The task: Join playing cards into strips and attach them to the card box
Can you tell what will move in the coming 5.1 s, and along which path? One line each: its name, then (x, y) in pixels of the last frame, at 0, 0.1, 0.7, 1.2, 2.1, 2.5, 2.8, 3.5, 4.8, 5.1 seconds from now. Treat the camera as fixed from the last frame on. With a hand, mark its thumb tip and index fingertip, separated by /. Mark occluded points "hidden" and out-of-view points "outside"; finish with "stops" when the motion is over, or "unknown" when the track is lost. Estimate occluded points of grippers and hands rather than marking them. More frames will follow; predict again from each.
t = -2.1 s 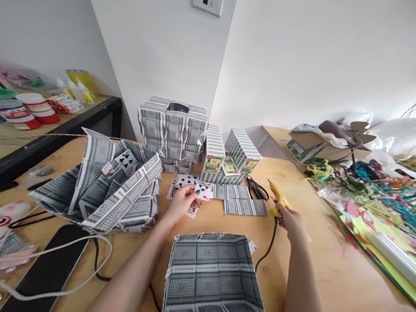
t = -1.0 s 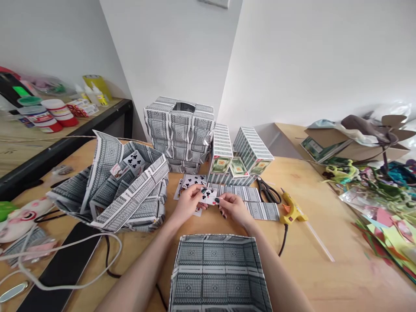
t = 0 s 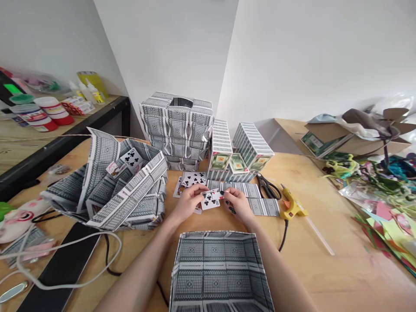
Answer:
clubs number playing card: (210, 200) (209, 201) (210, 204) (210, 205) (210, 206) (210, 211) (209, 211) (213, 204) (211, 202) (210, 201)
left hand: (205, 198)/(209, 192) (204, 200)/(211, 194) (210, 193)/(215, 193) (214, 197)/(213, 197) (213, 199)/(213, 200) (213, 206)/(209, 208) (211, 206)/(207, 208) (214, 196)/(206, 209) (211, 194)/(206, 214) (208, 192)/(204, 211)
right hand: (223, 193)/(226, 198) (222, 193)/(226, 198) (221, 192)/(225, 198) (220, 194)/(224, 200) (220, 195)/(223, 201) (217, 198)/(220, 203) (215, 198)/(219, 203) (216, 200)/(218, 205) (213, 203)/(212, 202) (214, 201)/(213, 200)

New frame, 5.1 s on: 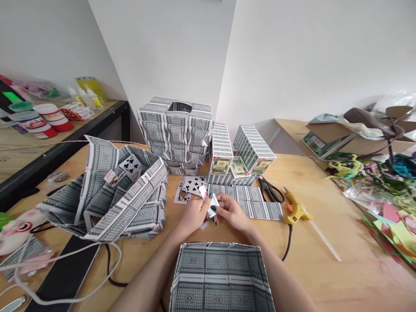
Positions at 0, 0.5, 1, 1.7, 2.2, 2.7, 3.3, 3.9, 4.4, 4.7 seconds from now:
clubs number playing card: (212, 206) (215, 203) (219, 203) (219, 204) (218, 202) (216, 207) (217, 201) (214, 197) (224, 197) (229, 198)
gray patterned-back playing card: hidden hidden hidden hidden hidden (222, 217) (224, 212) (225, 208) stops
left hand: (210, 197)/(207, 217) (207, 195)/(205, 202) (209, 199)/(204, 209) (204, 196)/(205, 197) (204, 196)/(206, 193) (205, 197)/(206, 191) (201, 197)/(201, 183) (200, 194)/(199, 184) (192, 189)/(195, 185) (189, 188)/(190, 186)
right hand: (216, 207)/(215, 205) (220, 201)/(220, 206) (216, 203)/(217, 203) (218, 201)/(217, 205) (220, 202)/(218, 197) (215, 203)/(215, 210) (220, 198)/(220, 207) (217, 202)/(217, 197) (228, 197)/(222, 192) (228, 195)/(226, 190)

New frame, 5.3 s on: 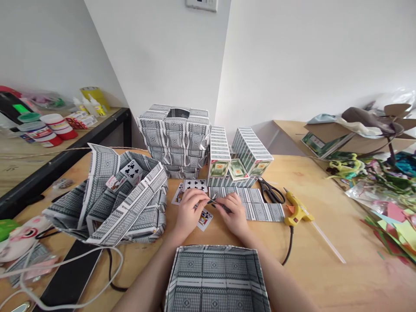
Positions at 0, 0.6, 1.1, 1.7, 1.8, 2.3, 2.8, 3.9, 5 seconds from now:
clubs number playing card: (213, 202) (209, 199) (213, 195) (214, 198) (214, 200) (216, 202) (217, 200) (220, 197) (219, 196)
spades face playing card: (204, 218) (204, 218) (204, 218) (204, 218) (204, 218) (201, 220) (197, 210) (208, 203) (208, 199)
left hand: (206, 200)/(209, 201) (199, 198)/(203, 196) (199, 197)/(200, 191) (198, 207)/(203, 200) (197, 212)/(205, 202) (193, 211)/(203, 209) (191, 202)/(197, 204) (204, 200)/(204, 199) (204, 199)/(203, 199)
right hand: (217, 205)/(215, 204) (219, 204)/(222, 211) (224, 204)/(221, 206) (225, 203)/(220, 197) (227, 203)/(221, 197) (231, 204)/(223, 198) (226, 201)/(226, 195) (219, 202)/(221, 208) (218, 201)/(217, 203)

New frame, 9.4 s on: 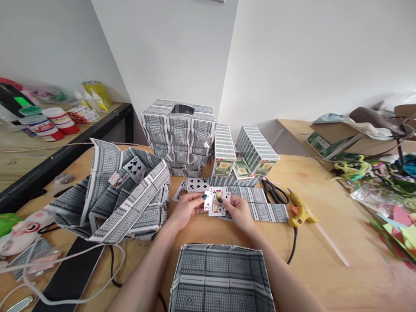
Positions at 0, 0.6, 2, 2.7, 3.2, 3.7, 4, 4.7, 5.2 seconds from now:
left hand: (208, 199)/(211, 196) (215, 204)/(216, 197) (215, 201)/(215, 202) (208, 197)/(205, 207) (213, 199)/(207, 209) (215, 204)/(209, 214) (215, 203)/(210, 214) (216, 205)/(215, 212) (214, 206)/(211, 215)
right hand: (221, 200)/(228, 209) (221, 202)/(230, 212) (221, 205)/(219, 204) (217, 205)/(216, 205) (221, 203)/(220, 203) (220, 201)/(222, 205) (220, 202)/(222, 206) (224, 200)/(223, 203) (223, 201)/(221, 201)

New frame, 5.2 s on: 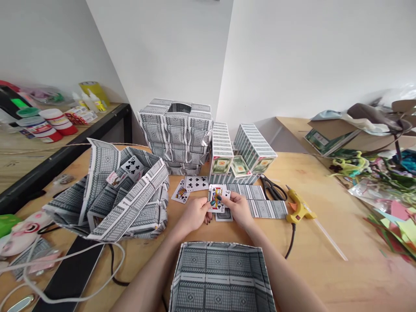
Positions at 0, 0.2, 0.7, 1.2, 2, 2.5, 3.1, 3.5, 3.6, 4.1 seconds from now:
left hand: (213, 203)/(210, 213) (214, 202)/(211, 209) (212, 201)/(215, 204) (213, 201)/(212, 209) (212, 201)/(209, 207) (213, 200)/(206, 211) (211, 197)/(212, 197) (210, 197)/(209, 201) (209, 197)/(209, 201) (206, 197)/(207, 199)

